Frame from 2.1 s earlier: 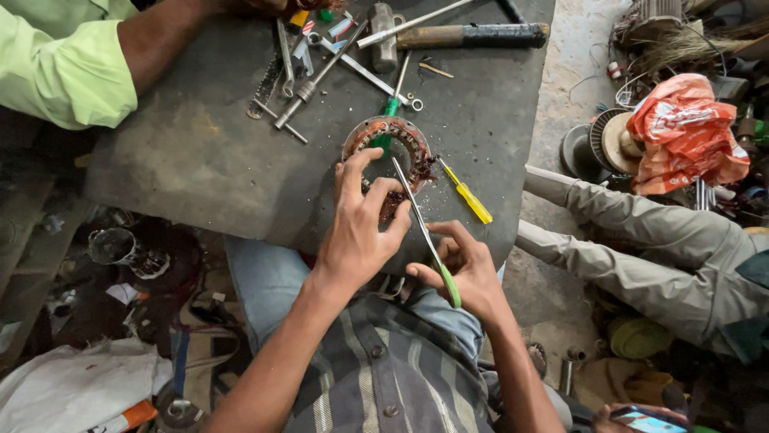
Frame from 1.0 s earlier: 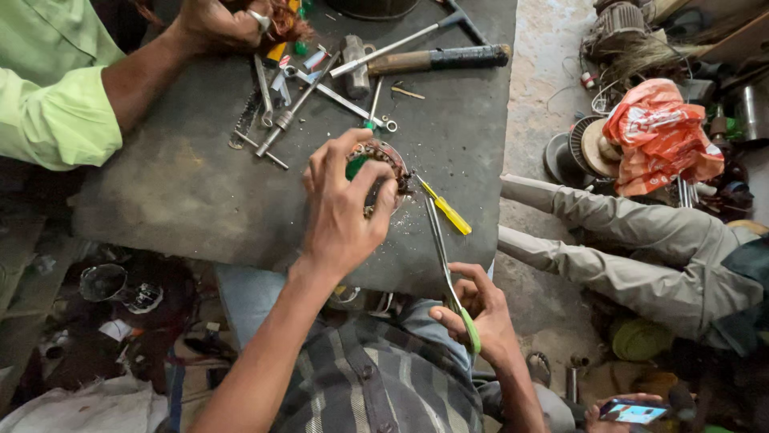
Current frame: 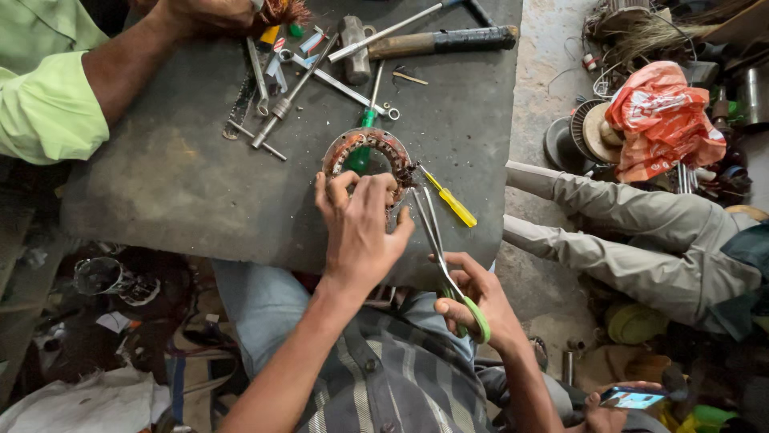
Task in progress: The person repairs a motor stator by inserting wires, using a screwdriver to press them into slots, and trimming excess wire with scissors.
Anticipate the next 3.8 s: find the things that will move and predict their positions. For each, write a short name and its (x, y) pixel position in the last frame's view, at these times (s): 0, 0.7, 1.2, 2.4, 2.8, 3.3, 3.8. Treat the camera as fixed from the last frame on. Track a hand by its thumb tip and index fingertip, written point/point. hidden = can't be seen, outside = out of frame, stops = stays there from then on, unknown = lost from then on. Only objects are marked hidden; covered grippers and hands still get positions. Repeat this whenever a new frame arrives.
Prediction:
green-handled scissors: (445, 274) (439, 276) (437, 283) (445, 269) (443, 247) (431, 246) (435, 246)
left hand: (406, 210)/(390, 188) (391, 201)/(387, 198) (395, 194)/(384, 194) (394, 210)/(375, 176) (391, 211)/(359, 158) (390, 212)/(360, 169) (388, 214)/(360, 176)
right hand: (435, 306)/(435, 261) (426, 310)/(427, 265) (421, 314)/(424, 270) (423, 299)/(443, 249) (433, 271)/(436, 237) (410, 273)/(436, 235) (421, 274)/(455, 243)

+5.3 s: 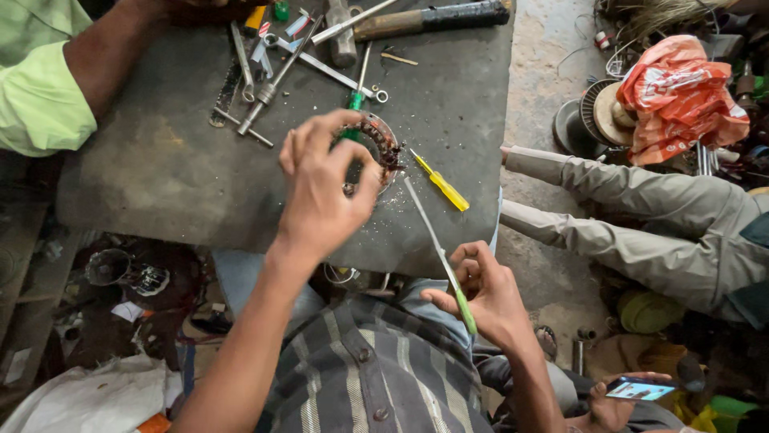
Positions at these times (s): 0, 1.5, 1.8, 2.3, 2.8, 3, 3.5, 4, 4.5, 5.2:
green-handled scissors: (445, 261) (471, 169) (464, 169) (464, 174) (481, 191) (478, 191) (473, 187) (446, 251) (451, 251) (432, 270)
left hand: (373, 169)/(366, 165) (386, 188)/(373, 175) (383, 183)/(375, 176) (383, 193)/(374, 178) (380, 197)/(371, 182) (380, 197)/(371, 181) (380, 191)/(375, 184) (374, 176)/(368, 173) (379, 182)/(374, 174) (381, 200)/(367, 180)
right hand: (425, 294)/(454, 265) (455, 202)/(488, 168) (444, 201)/(476, 167) (445, 206)/(478, 170) (461, 223)/(494, 191) (457, 224)/(491, 192) (451, 224)/(487, 180) (429, 285)/(448, 249) (433, 282)/(452, 247) (424, 292)/(428, 250)

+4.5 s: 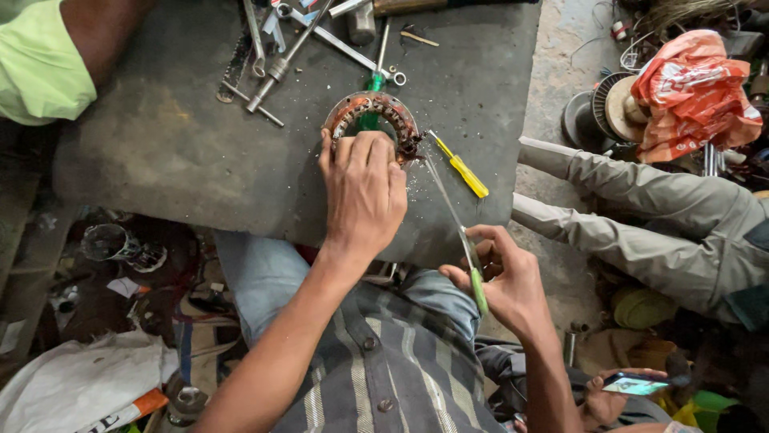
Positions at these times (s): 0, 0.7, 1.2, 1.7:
green-handled scissors: (464, 241) (445, 260) (444, 256) (452, 257)
left hand: (396, 166)/(391, 157) (397, 185)/(384, 162) (399, 188)/(390, 166) (403, 191)/(393, 169)
right hand: (444, 272)/(465, 236) (437, 282)/(440, 239) (444, 275)/(445, 229) (461, 269)/(457, 231)

